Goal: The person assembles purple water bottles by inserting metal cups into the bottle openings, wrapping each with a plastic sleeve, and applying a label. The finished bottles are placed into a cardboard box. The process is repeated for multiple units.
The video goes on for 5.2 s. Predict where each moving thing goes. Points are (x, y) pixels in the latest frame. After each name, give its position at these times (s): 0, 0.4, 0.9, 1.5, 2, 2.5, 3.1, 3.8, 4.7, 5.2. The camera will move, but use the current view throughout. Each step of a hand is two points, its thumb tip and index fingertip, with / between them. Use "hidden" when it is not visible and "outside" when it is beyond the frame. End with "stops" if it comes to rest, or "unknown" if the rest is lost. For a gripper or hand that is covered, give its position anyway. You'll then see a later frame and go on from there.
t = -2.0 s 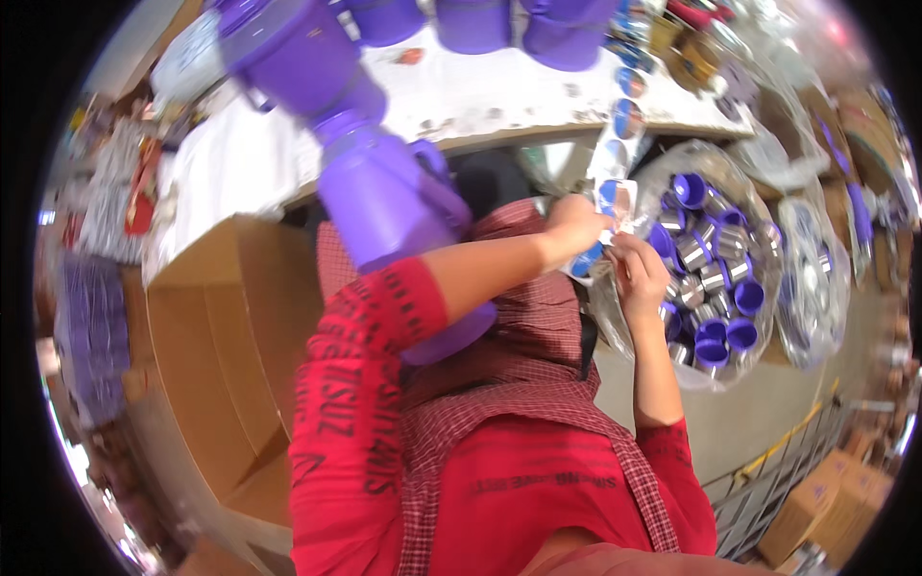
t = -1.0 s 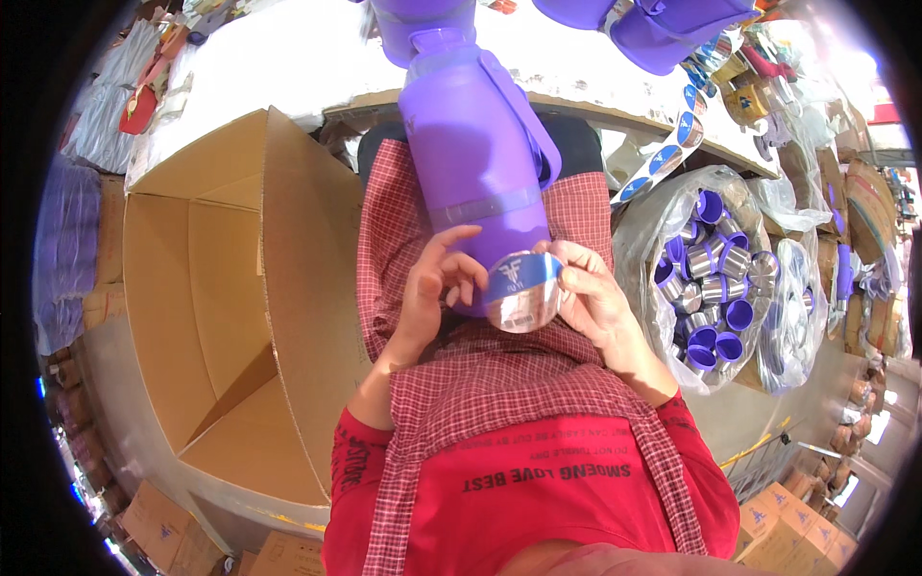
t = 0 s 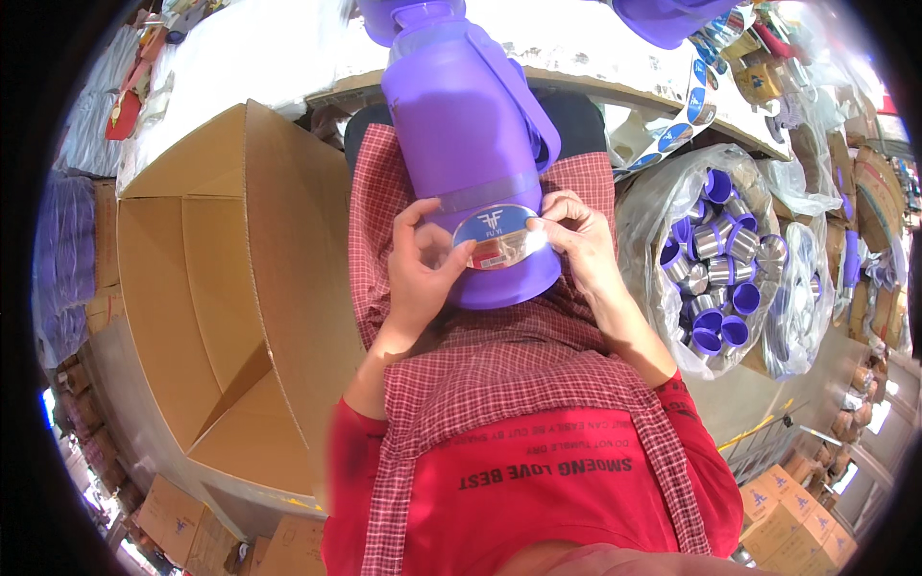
purple thermos bottle: (470, 158) (461, 150) (411, 165) (490, 154) (521, 129) (496, 132) (496, 135) (502, 195) (474, 190) (361, 163)
oval label sticker: (498, 238) (476, 229) (411, 251) hidden hidden hidden hidden hidden hidden hidden
steel cup with purple rim: hidden hidden hidden (743, 251) (513, 1) (499, 20) (497, 17) (495, 68) (488, 64) (192, 94)
clear plastic sleeve: hidden hidden hidden hidden hidden hidden (419, 53) (382, 60) (489, 165) (351, 157)
left hand: (469, 247)/(435, 205) (370, 87)/(338, 64) (364, 10)/(361, 21) (440, 20)/(445, 4) outside outside (403, 13)/(416, 19) (394, 44)/(412, 52) (407, 258)/(416, 249) (249, 218)/(248, 186)
right hand: (532, 227)/(541, 232) (503, 314)/(491, 238) (607, 310)/(612, 325) (745, 240)/(760, 267) outside outside (506, 17)/outside (489, 49)/(470, 55) (554, 340)/(541, 336) (497, 250)/(486, 197)

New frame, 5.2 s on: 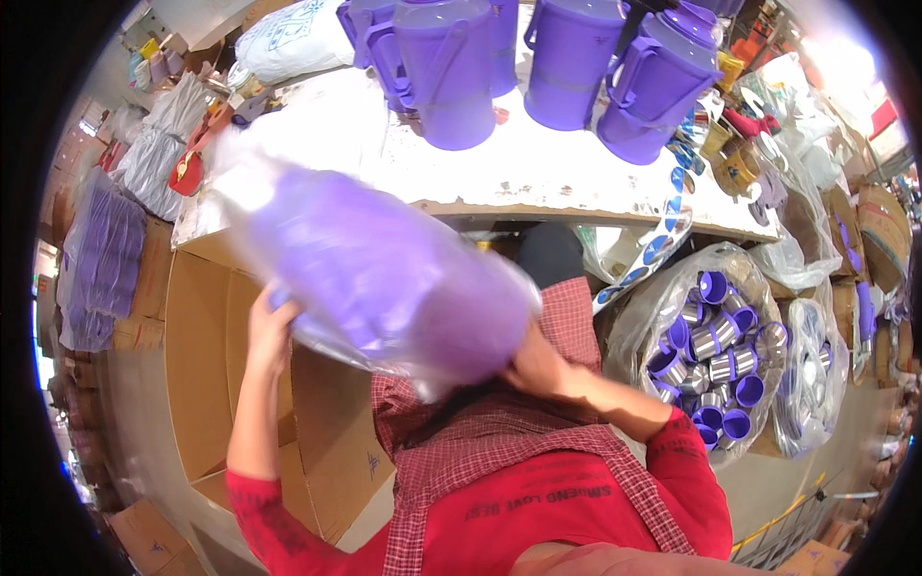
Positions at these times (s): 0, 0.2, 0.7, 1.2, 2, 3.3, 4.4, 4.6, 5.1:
purple thermos bottle: (386, 281) (248, 325) (356, 309) (358, 305) hidden hidden hidden hidden hidden
purple thermos bottle: (451, 72) (451, 72) (451, 72) (492, 76) (450, 286) (471, 288) (470, 292) (469, 293) (476, 282)
oval label sticker: hidden hidden hidden hidden (616, 288) (515, 417) (491, 357) (491, 357) (478, 354)
steel cup with purple rim: (259, 199) (169, 442) (352, 297) (357, 291) hidden hidden hidden hidden hidden
clear plastic sleeve: (377, 276) (247, 326) (354, 304) (358, 300) hidden hidden hidden hidden hidden
strip of oval labels: (668, 223) (668, 223) (668, 223) (660, 235) (648, 250) (673, 231) stops
left hand: (294, 308)/(295, 283) (233, 404)/(225, 393) (356, 325)/(350, 327) (338, 318)/(336, 312) (441, 154)/(430, 146) (449, 359)/(466, 372) (469, 361)/(456, 366) (469, 360)/(455, 366) (426, 214)/(413, 207)
right hand: (490, 361)/(479, 317) (449, 283)/(441, 236) (509, 210)/(508, 173) outside (632, 291)/(639, 288) (544, 396)/(551, 397) (518, 352)/(528, 357) (517, 354)/(528, 358) (490, 415)/(487, 350)

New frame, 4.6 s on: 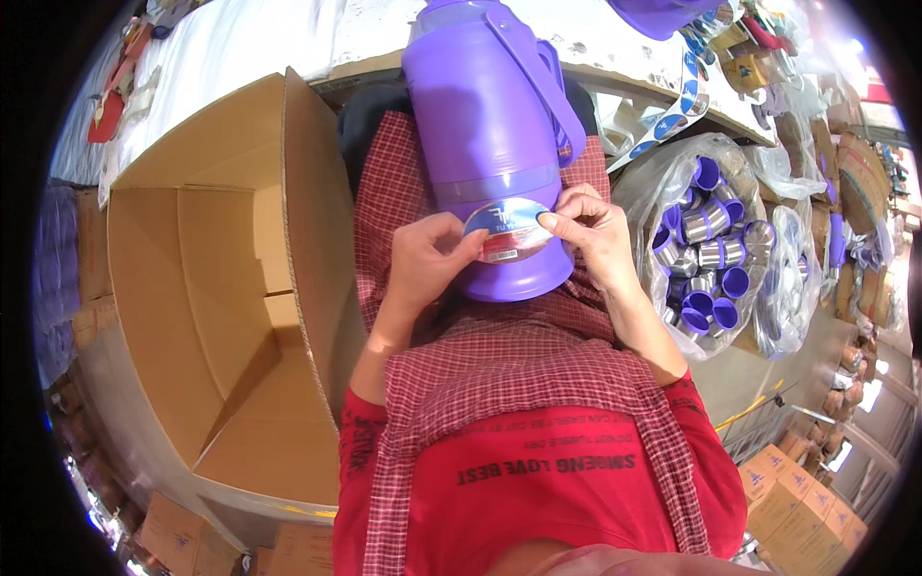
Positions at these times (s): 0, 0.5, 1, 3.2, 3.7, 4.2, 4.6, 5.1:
purple thermos bottle: (487, 150) (489, 137) (452, 156) (521, 144) (520, 166) (512, 169) (503, 162) (503, 162)
steel cup with purple rim: hidden hidden (659, 212) (517, 16) (534, 28) (513, 25) (514, 14) (514, 14)
clear plastic sleeve: hidden hidden hidden (305, 22) outside outside outside (506, 36)
left hand: (481, 236)/(463, 245) (422, 55)/(399, 52) outside outside outside outside outside (373, 85)/(378, 95)
right hand: (540, 225)/(552, 230) (513, 303)/(508, 221) (652, 215)/(661, 214) outside outside outside outside (595, 99)/(590, 106)

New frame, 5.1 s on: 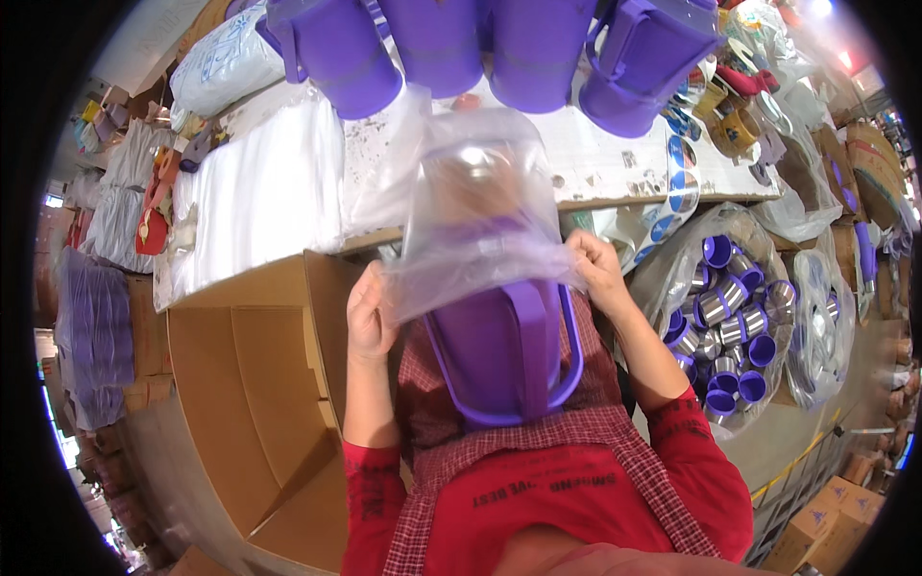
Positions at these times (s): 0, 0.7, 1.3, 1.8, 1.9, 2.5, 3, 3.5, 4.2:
purple thermos bottle: (497, 317) (497, 317) (419, 300) (288, 397) (304, 370) (335, 323) hidden hidden (309, 336)
purple thermos bottle: (645, 65) (645, 65) (645, 65) (645, 65) (645, 65) (628, 56) (472, 321) (487, 318) (484, 306)
oval label sticker: hidden hidden hidden hidden hidden hidden hidden (644, 270) (687, 271)
steel cup with purple rim: (478, 187) (478, 187) (307, 204) (261, 467) (265, 406) (308, 321) hidden hidden (298, 324)
clear plastic sleeve: (475, 209) (482, 280) (412, 281) (293, 405) (304, 375) (332, 325) hidden hidden (305, 331)
strip of oval labels: (674, 194) (674, 194) (674, 194) (674, 194) (674, 194) (674, 194) (674, 194) (661, 219) (685, 200)
left hand: (373, 275)/(380, 279) (445, 443)/(454, 433) (311, 313)/(301, 283) (308, 434)/(308, 435) (315, 392)/(311, 396) (353, 345)/(344, 343) (378, 187)/(406, 165) (504, 175)/(492, 149) (682, 267)/(679, 251)
right hand: (565, 255)/(565, 258) (565, 388)/(563, 383) (509, 402)/(498, 351) (567, 155)/(565, 128) (600, 135)/(602, 110) (662, 27)/(661, 41) (537, 263)/(529, 258) (662, 264)/(667, 249) (683, 280)/(689, 280)

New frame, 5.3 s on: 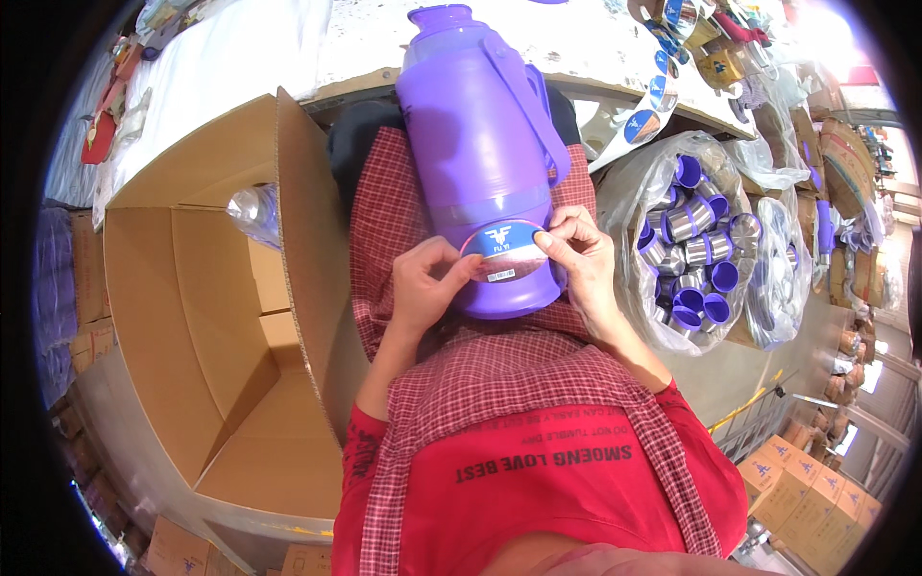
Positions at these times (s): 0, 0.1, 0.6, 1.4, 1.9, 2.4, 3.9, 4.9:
purple thermos bottle: (478, 161) (476, 160) (477, 163) (377, 176) (395, 186) (501, 164) (516, 136) (502, 141)
steel cup with purple rim: hidden hidden hidden hidden (706, 240) outside (520, 3) (491, 34)
left hand: (477, 260)/(461, 269) (477, 259)/(461, 269) (472, 257)/(448, 267) (363, 12)/(392, 17) (395, 16)/(394, 12) outside (496, 24)/outside (278, 17)/(286, 18)
right hand: (539, 239)/(544, 246) (538, 240)/(543, 247) (529, 245)/(539, 243) (727, 223)/(746, 239) (692, 241)/(713, 240) outside (558, 10)/outside outside/(504, 1)

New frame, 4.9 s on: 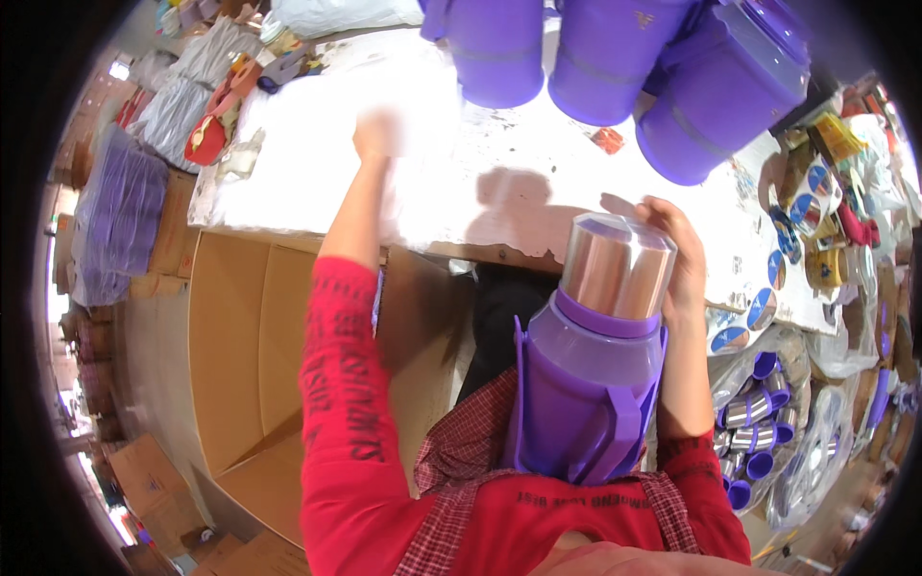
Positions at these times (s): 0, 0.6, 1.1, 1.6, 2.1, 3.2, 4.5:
purple thermos bottle: (588, 392) (561, 397) (549, 396) (346, 304) (319, 333) (324, 323) (324, 323)
purple thermos bottle: (493, 46) (493, 46) (493, 46) (493, 46) (493, 46) (584, 120) (540, 341)
steel cup with purple rim: (617, 274) (586, 265) (589, 278) (168, 389) (276, 349) (316, 325) (316, 325)
clear plastic sleeve: (411, 144) (585, 268) (556, 405) (328, 325) (307, 338) (320, 326) (320, 326)
left hand: (404, 113)/(414, 115) (476, 296)/(482, 304) (604, 313)/(601, 245) (288, 396)/(281, 386) (325, 353)/(324, 359) (295, 261)/(302, 247) (577, 167)/(541, 184)
right hand: (666, 212)/(642, 201) (653, 343)/(646, 363) (557, 503)/(552, 492) (543, 371)/(551, 327) (571, 285)/(559, 256) (692, 79)/(684, 30) (734, 332)/(741, 329)

